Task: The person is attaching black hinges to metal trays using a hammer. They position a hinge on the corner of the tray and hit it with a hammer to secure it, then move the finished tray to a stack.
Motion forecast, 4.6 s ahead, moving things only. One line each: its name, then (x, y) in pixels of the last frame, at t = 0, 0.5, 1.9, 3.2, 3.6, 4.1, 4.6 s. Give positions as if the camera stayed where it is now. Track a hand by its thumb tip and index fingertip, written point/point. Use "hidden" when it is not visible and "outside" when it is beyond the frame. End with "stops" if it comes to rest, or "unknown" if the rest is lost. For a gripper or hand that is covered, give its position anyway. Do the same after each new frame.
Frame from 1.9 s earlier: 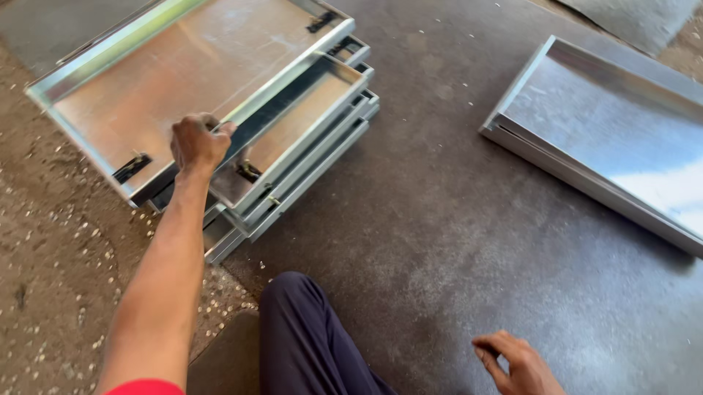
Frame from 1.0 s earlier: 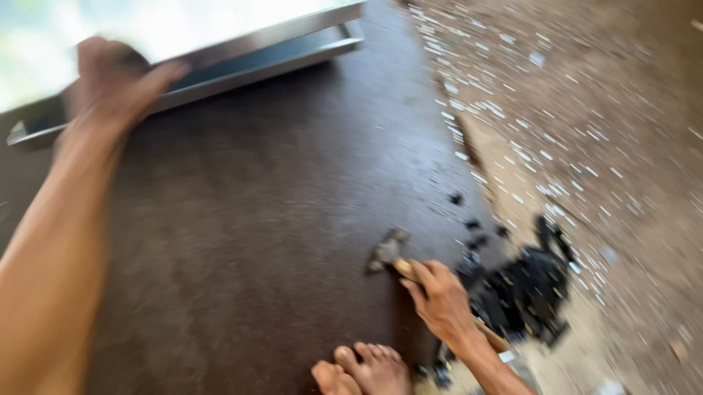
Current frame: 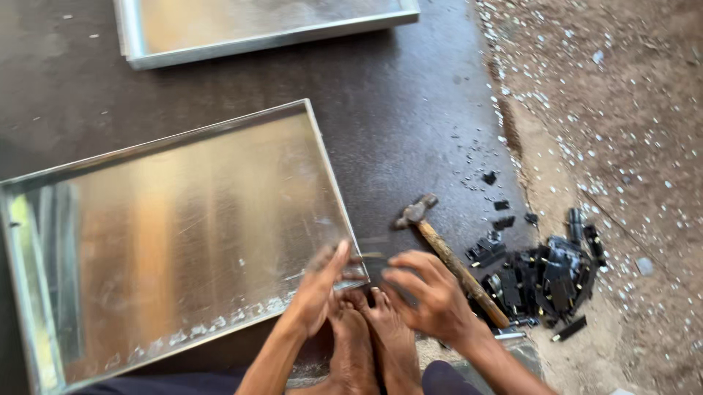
wooden-handled hammer: (453, 261) (453, 261) (453, 261) (373, 157) (395, 150) (512, 168) (502, 177)
black hinge with brass pin: hidden (277, 173) (320, 117) (322, 129) (320, 126) (330, 111) (330, 111)
thin steel punch: (509, 336) (509, 336) (509, 336) (509, 336) (509, 336) (509, 336) (440, 245)
left hand: (340, 259)/(345, 251) (287, 187)/(270, 168) (318, 135)/(312, 123) (322, 140)/(316, 139) (321, 134)/(310, 122) (479, 293)/(484, 282) (513, 355)/(513, 357)
right hand: (402, 284)/(400, 278) (484, 162)/(489, 161) (331, 130)/(341, 135) (384, 176)/(391, 200) (402, 169)/(407, 198) (523, 207)/(517, 234) (519, 216)/(516, 239)

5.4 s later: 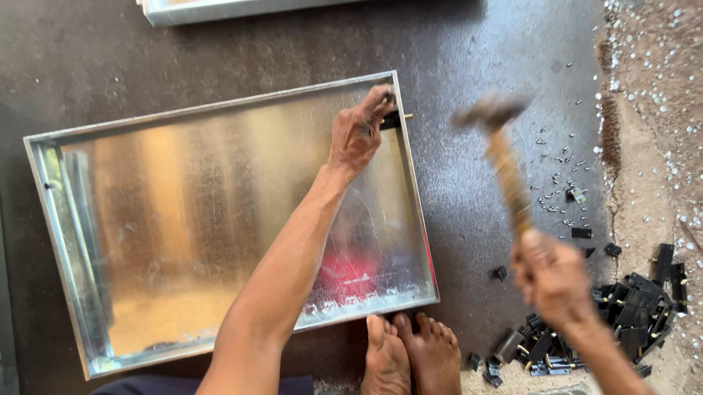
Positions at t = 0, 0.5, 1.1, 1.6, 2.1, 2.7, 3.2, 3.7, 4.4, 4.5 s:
wooden-handled hammer: (509, 181) (513, 114) (528, 195) (523, 222) (488, 224) (492, 181) (482, 140) (471, 208) (503, 278) (503, 278)
thin steel punch: (388, 99) (391, 94) (521, 239) stops
thick dark steel punch: (509, 346) (509, 346) (509, 346) (467, 200) (357, 80) (386, 90) (381, 87) (368, 100) (569, 155) (569, 155)
left hand: (390, 101)/(391, 86) (390, 101)/(394, 85) (470, 247)/(465, 241) (449, 193)/(461, 176) (355, 89)/(363, 71) (384, 100)/(391, 79) (385, 98)/(388, 77) (379, 100)/(390, 87) (377, 125)/(370, 108) (371, 131)/(365, 111)
right hand: (526, 242)/(517, 261) (515, 189)/(501, 214) (540, 232)/(535, 262) (537, 263)/(534, 291) (507, 265)/(508, 295) (514, 233)/(506, 259) (495, 202)/(483, 227) (489, 249)/(490, 267) (556, 187)/(561, 182) (548, 199)/(551, 194)

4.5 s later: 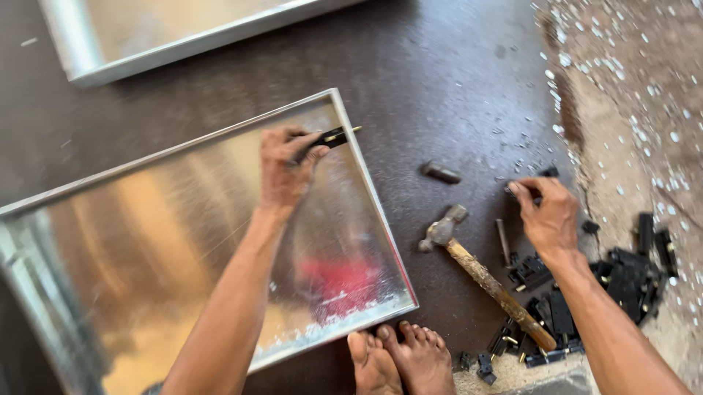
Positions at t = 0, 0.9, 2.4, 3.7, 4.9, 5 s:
shiny metal tray: (198, 263) (183, 274) (172, 275) (177, 246) (168, 257) (168, 257)
wooden-handled hammer: (487, 281) (487, 281) (425, 199) (381, 178) (396, 151) (364, 180)
black hinge with brass pin: (331, 138) (297, 121) stops
left hand: (325, 155)/(316, 137) (296, 358)/(280, 353) (285, 126)/(255, 97) (321, 120)/(285, 93) (326, 119)/(286, 66) (327, 120)/(285, 65)
right hand: (517, 192)/(520, 187) (499, 184)/(507, 182) (445, 260)/(445, 249) (415, 220)/(422, 245) (432, 192)/(424, 213) (411, 213)/(420, 233)

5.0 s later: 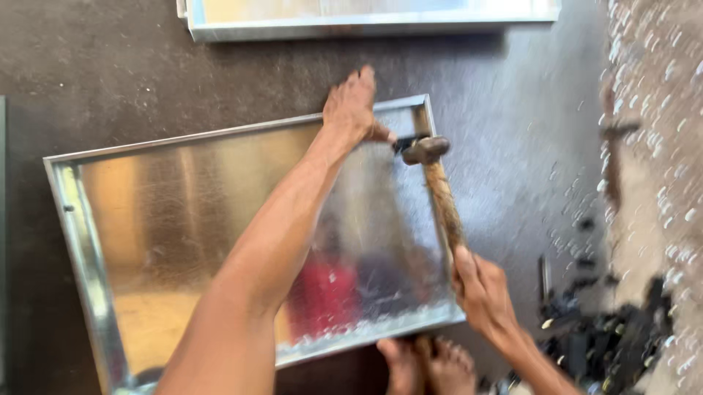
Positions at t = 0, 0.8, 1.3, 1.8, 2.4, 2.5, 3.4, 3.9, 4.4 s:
shiny metal tray: (258, 247) (258, 247) (261, 266) hidden (168, 265) (180, 244) (253, 232) stops
wooden-handled hammer: (444, 208) (505, 238) (488, 292) stops
black hinge with brass pin: hidden hidden hidden hidden hidden hidden (399, 273) (394, 257) (392, 260)
left hand: (396, 140)/(369, 79) (396, 111)/(376, 88) (370, 296)/(358, 296) outside (320, 308)/(299, 290) (335, 299)/(315, 284) (357, 257)/(361, 231) (362, 246)/(365, 222) (367, 246)/(365, 230)
right hand: (463, 247)/(463, 267) (511, 276)/(520, 292) (447, 282)/(455, 263) (551, 342)/(598, 318) (405, 281)/(406, 283) (480, 286)/(479, 267) (507, 230)/(517, 219) (492, 240)/(490, 233) (398, 248)/(405, 241)

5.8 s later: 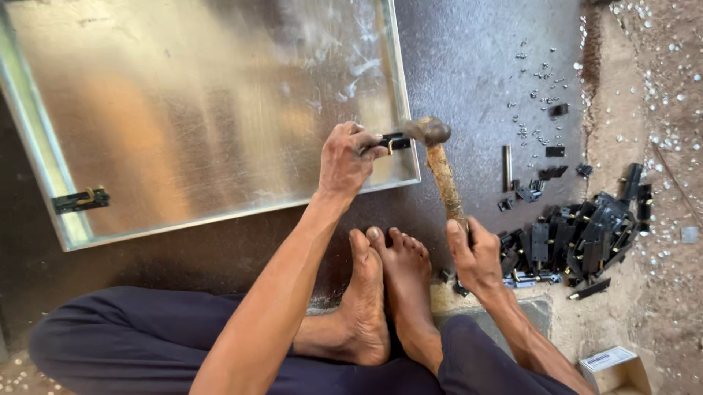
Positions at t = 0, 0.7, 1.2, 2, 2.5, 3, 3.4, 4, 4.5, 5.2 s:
wooden-handled hammer: (446, 189) (474, 180) (523, 260) (466, 179) (505, 203) (492, 242) (512, 236) (469, 218) (466, 196) (482, 225)
thin steel punch: (506, 168) (506, 168) (521, 153) (406, 124) (382, 110) (528, 270) stops
thick dark steel punch: outside outside outside outside outside outside outside (391, 133) (388, 142) (416, 178)
left hand: (386, 151)/(380, 140) (385, 151)/(380, 137) (494, 147)/(499, 148) (395, 134)/(407, 117) (396, 113)/(400, 112) (639, 19)/outside (582, 42)/(589, 17) (379, 140)/(392, 116) (383, 140)/(397, 121) (389, 170)/(392, 146)
right hand: (454, 224)/(457, 241) (473, 216)/(469, 238) (512, 294)/(501, 314) (475, 220)/(489, 249) (509, 243)/(505, 245) (491, 285)/(496, 281) (514, 281)/(505, 290) (477, 257)/(478, 285) (454, 238)/(454, 238) (485, 264)/(494, 281)

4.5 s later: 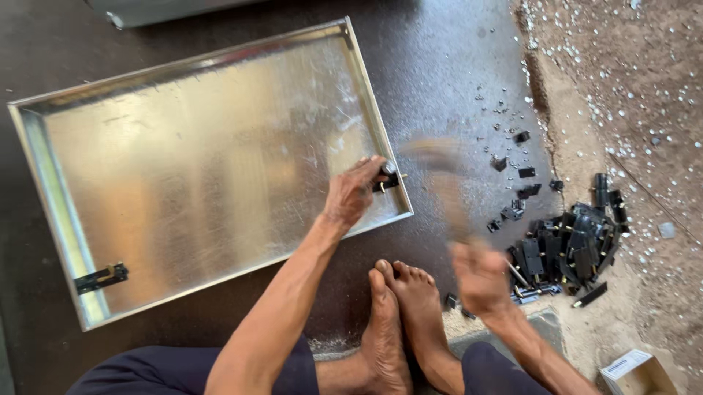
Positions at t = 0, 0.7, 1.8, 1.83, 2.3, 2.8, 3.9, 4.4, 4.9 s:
shiny metal tray: (214, 173) (214, 173) (214, 173) (225, 164) (228, 166) (226, 161) (230, 174) (226, 166) (226, 166)
wooden-handled hammer: (454, 208) (472, 236) (497, 243) (497, 243) (497, 243) (493, 228) (440, 213) (461, 211) (485, 204)
thick dark steel punch: (387, 170) (404, 193) hidden hidden hidden hidden hidden hidden hidden
left hand: (375, 174)/(385, 157) (385, 198)/(385, 177) (380, 236)/(362, 211) (378, 235)/(360, 217) (370, 203)/(353, 194) (364, 218)/(354, 210) (367, 216)/(360, 210) (374, 151)/(358, 146) (358, 150)/(361, 147)
right hand: (450, 245)/(451, 247) (482, 270)/(493, 286) (439, 247)/(437, 239) (431, 244)/(429, 236) (402, 201)/(408, 186) (503, 255)/(517, 254) (451, 254)/(453, 276) (460, 257)/(458, 269) (463, 259)/(457, 264)

